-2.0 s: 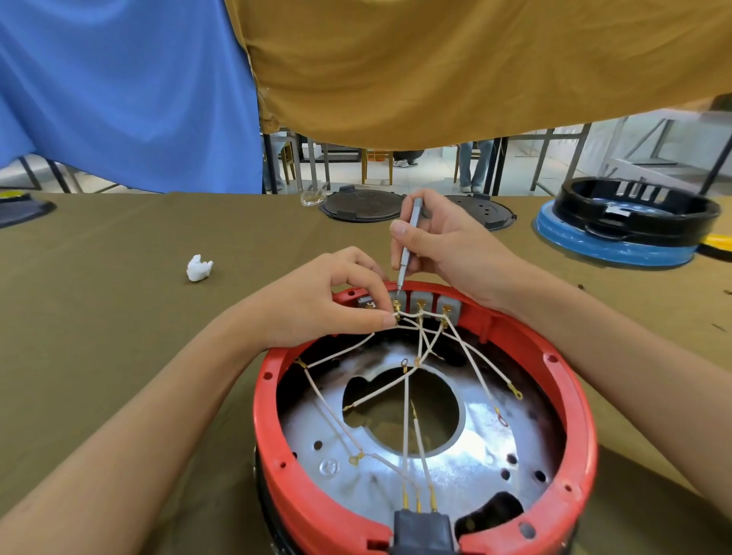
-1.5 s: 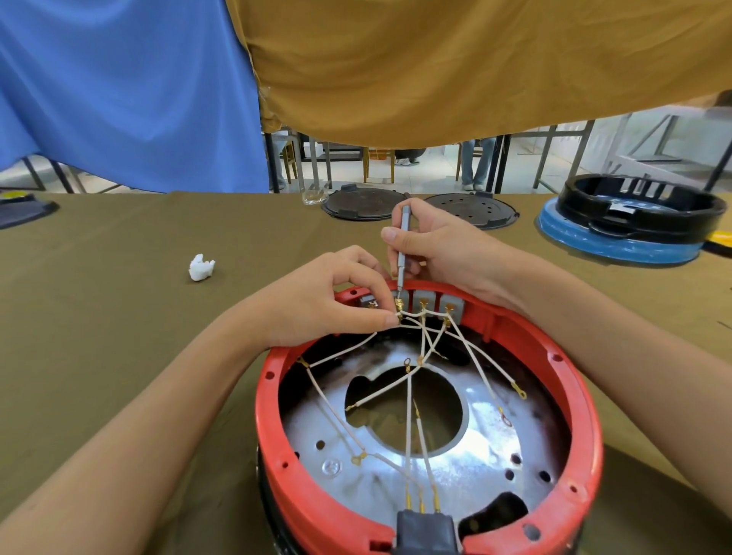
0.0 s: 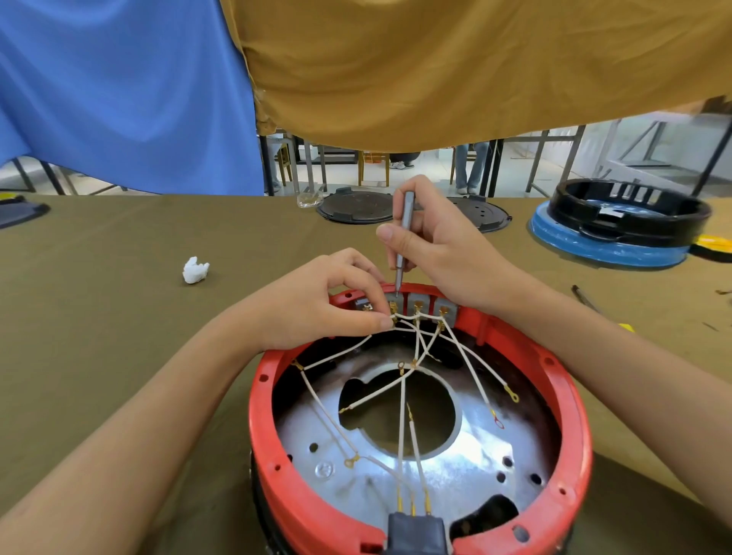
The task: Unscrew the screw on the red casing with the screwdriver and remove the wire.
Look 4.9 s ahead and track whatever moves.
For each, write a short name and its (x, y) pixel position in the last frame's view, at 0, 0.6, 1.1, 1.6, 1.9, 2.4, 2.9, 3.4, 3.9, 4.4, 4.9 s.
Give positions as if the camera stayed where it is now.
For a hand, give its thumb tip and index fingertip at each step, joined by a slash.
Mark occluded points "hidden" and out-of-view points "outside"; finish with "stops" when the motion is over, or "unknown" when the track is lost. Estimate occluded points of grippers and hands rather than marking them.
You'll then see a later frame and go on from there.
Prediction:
small grey precision screwdriver: (404, 238) (397, 242) (400, 248) (397, 253) (400, 254) (401, 253) (400, 250) (401, 249) (403, 248) (417, 238) (416, 247)
round red casing with metal plate: (420, 427) (421, 428) (420, 428) (422, 428) (422, 429) (422, 429) (422, 429) (422, 429) (420, 429) (417, 425) (395, 430)
white jumper wire with brass terminals: (441, 319) (441, 319) (441, 320) (441, 319) (442, 321) (442, 321) (442, 321) (442, 320) (442, 321) (441, 321) (417, 323)
left hand: (397, 323)/(393, 322) (396, 323)/(394, 322) (396, 326)/(394, 325) (394, 327)/(393, 327) (395, 327)/(393, 328) (396, 327)/(392, 328) (397, 327)/(395, 329) (396, 328)/(395, 328) (399, 328)/(392, 325) (395, 330)/(409, 319) (396, 331)/(383, 330)
right hand: (382, 226)/(396, 223) (379, 229)/(388, 225) (379, 232)/(391, 232) (377, 235)/(387, 235) (381, 235)/(391, 235) (381, 234)/(391, 234) (380, 233)/(391, 232) (382, 232)/(392, 231) (382, 231)/(391, 232) (402, 218)/(411, 219) (399, 239)/(415, 226)

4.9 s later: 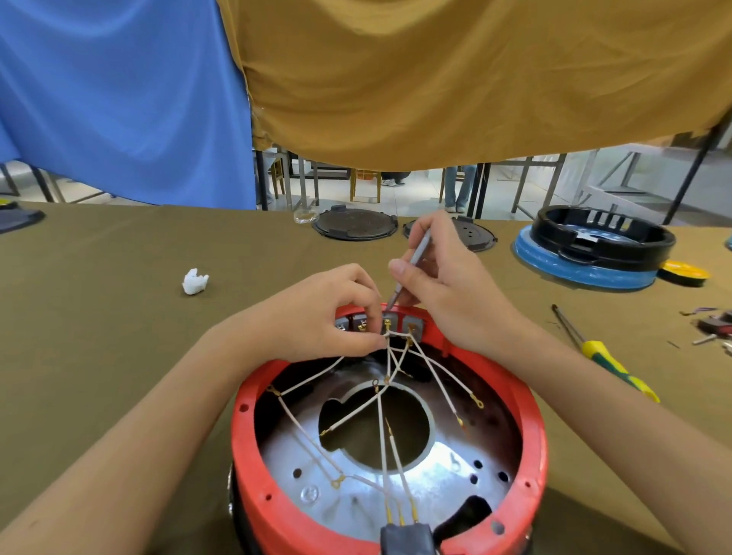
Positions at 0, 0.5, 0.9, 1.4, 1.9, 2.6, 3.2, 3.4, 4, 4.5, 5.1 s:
small grey precision screwdriver: (411, 267) (413, 272) (405, 276) (405, 266) (393, 275) (405, 270) (394, 276) (392, 276) (407, 269) (392, 279) (401, 267)
right hand: (395, 259)/(410, 248) (393, 269)/(408, 254) (384, 277)/(398, 263) (388, 262)/(396, 247) (374, 278)/(382, 264) (391, 260)/(399, 253) (375, 280)/(382, 267) (374, 276)/(380, 266) (394, 258)/(401, 248) (375, 280)/(379, 269) (383, 261)/(393, 253)

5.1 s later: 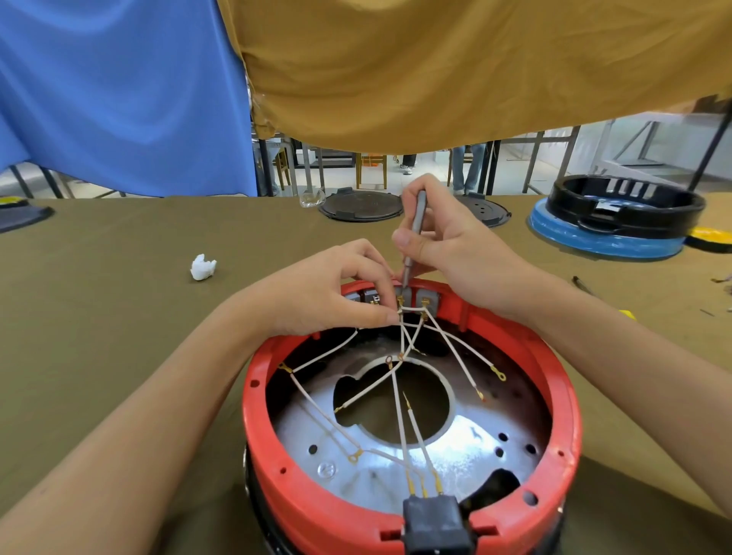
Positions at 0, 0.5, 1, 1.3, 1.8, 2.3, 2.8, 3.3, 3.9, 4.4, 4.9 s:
small grey precision screwdriver: (413, 237) (419, 239) (418, 244) (422, 247) (417, 237) (417, 241) (425, 239) (419, 241) (420, 252) (420, 233) (418, 241)
round red casing with metal plate: (411, 414) (410, 415) (411, 415) (409, 415) (409, 415) (411, 415) (407, 415) (411, 415) (408, 414) (393, 417) (395, 419)
white jumper wire with brass terminals: (424, 310) (424, 311) (425, 311) (425, 310) (424, 311) (425, 311) (424, 310) (425, 311) (425, 311) (406, 313) (405, 315)
left hand: (403, 317)/(399, 317) (404, 318)/(400, 318) (403, 319)/(397, 318) (404, 318)/(400, 318) (406, 320)/(400, 317) (405, 319)/(400, 318) (405, 317)/(401, 315) (403, 319)/(398, 317) (403, 319)/(400, 317) (395, 314)/(389, 299) (398, 315)/(401, 316)
right hand: (394, 231)/(404, 222) (403, 229)/(413, 217) (402, 234)/(415, 227) (405, 236)/(418, 228) (396, 232)/(408, 218) (399, 230)/(412, 222) (407, 224)/(419, 220) (399, 225)/(414, 221) (401, 235)/(414, 231) (399, 215)/(418, 213) (397, 228)/(415, 226)

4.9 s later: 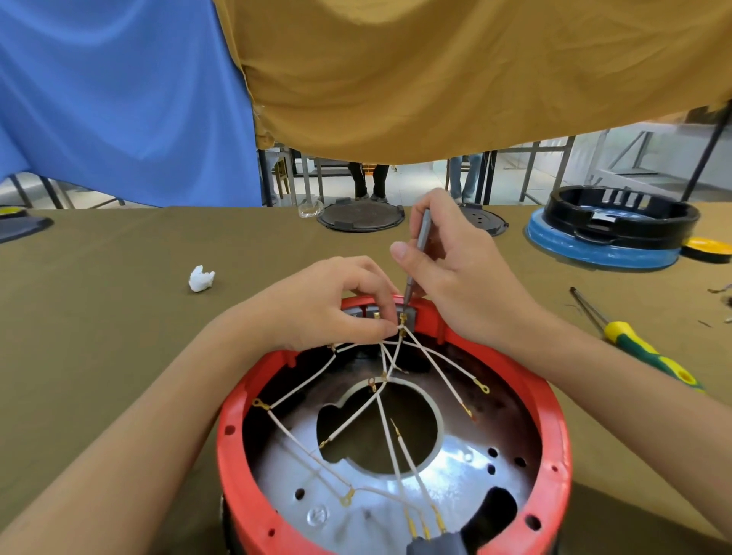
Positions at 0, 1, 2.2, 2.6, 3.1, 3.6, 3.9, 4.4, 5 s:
right hand: (395, 242)/(412, 240) (400, 245)/(418, 239) (386, 252)/(400, 246) (396, 245)/(414, 242) (383, 254)/(396, 250) (392, 241)/(409, 239) (395, 250)/(414, 244) (401, 242)/(417, 239) (393, 251)/(409, 246)

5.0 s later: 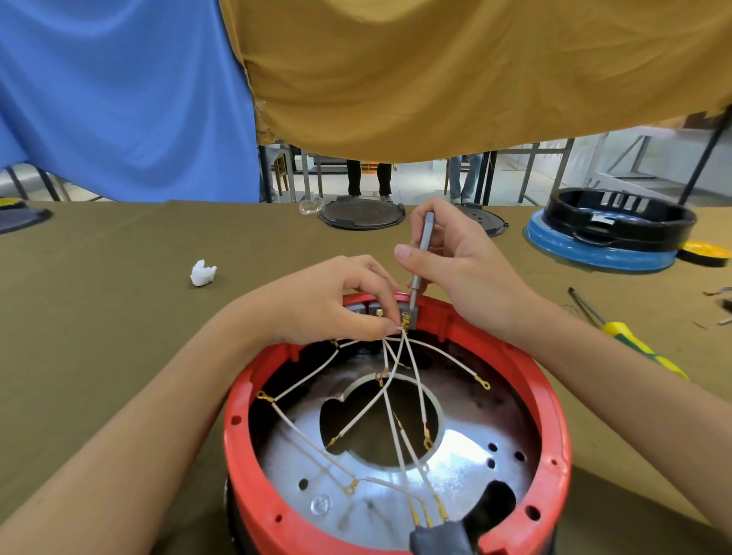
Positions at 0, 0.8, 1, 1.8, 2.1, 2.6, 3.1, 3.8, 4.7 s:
small grey precision screwdriver: (420, 260) (422, 261) (428, 269) (436, 268) (418, 258) (414, 253) (418, 253) stops
round red casing with metal plate: (397, 431) (397, 430) (398, 439) (393, 447) (384, 429) (381, 424) stops
white jumper wire with brass terminals: (404, 332) (410, 336) (410, 336) (410, 336) (410, 336) (420, 331) stops
left hand: (400, 331)/(404, 331) (378, 335)/(393, 293) (378, 338)/(398, 298) (353, 353)/(390, 299) (349, 333)/(392, 294) (394, 331)/(390, 327) stops
right hand: (397, 247)/(413, 243) (400, 238)/(415, 242) (394, 227)/(411, 248) (415, 235)/(422, 244) (407, 242)/(413, 236) (400, 232)/(411, 234) (403, 231)/(417, 240) (408, 230)/(422, 237) (409, 228)/(419, 238)

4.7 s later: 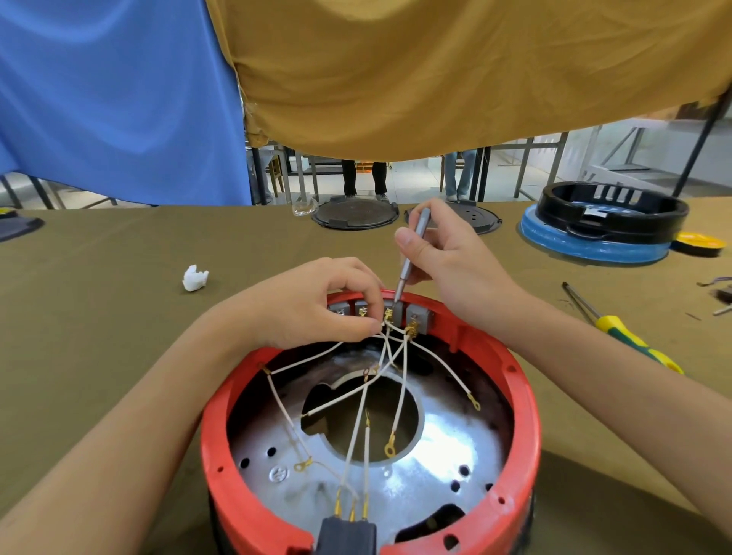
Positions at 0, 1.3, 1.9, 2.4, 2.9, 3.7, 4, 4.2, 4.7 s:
small grey precision screwdriver: (411, 254) (412, 266) (458, 215) (433, 211) (445, 244) (450, 237) (451, 243) stops
white jumper wire with brass terminals: (406, 336) (406, 339) (395, 247) (401, 232) (391, 207) (398, 214) (396, 202) (390, 209) (402, 214)
left hand: (382, 328)/(383, 327) (385, 327)/(384, 329) (372, 262)/(368, 265) (372, 241)/(372, 232) (347, 215)/(347, 225) (339, 226)/(333, 242) (328, 212)/(342, 227) (324, 213)/(338, 222) (335, 226)/(326, 241)
right hand: (398, 227)/(409, 237) (400, 235)/(404, 250) (437, 180)/(423, 184) (391, 223)/(395, 239) (400, 199)/(390, 221) (404, 207)/(410, 221) (406, 199)/(404, 213) (403, 207)/(395, 213) (406, 214)/(420, 226)

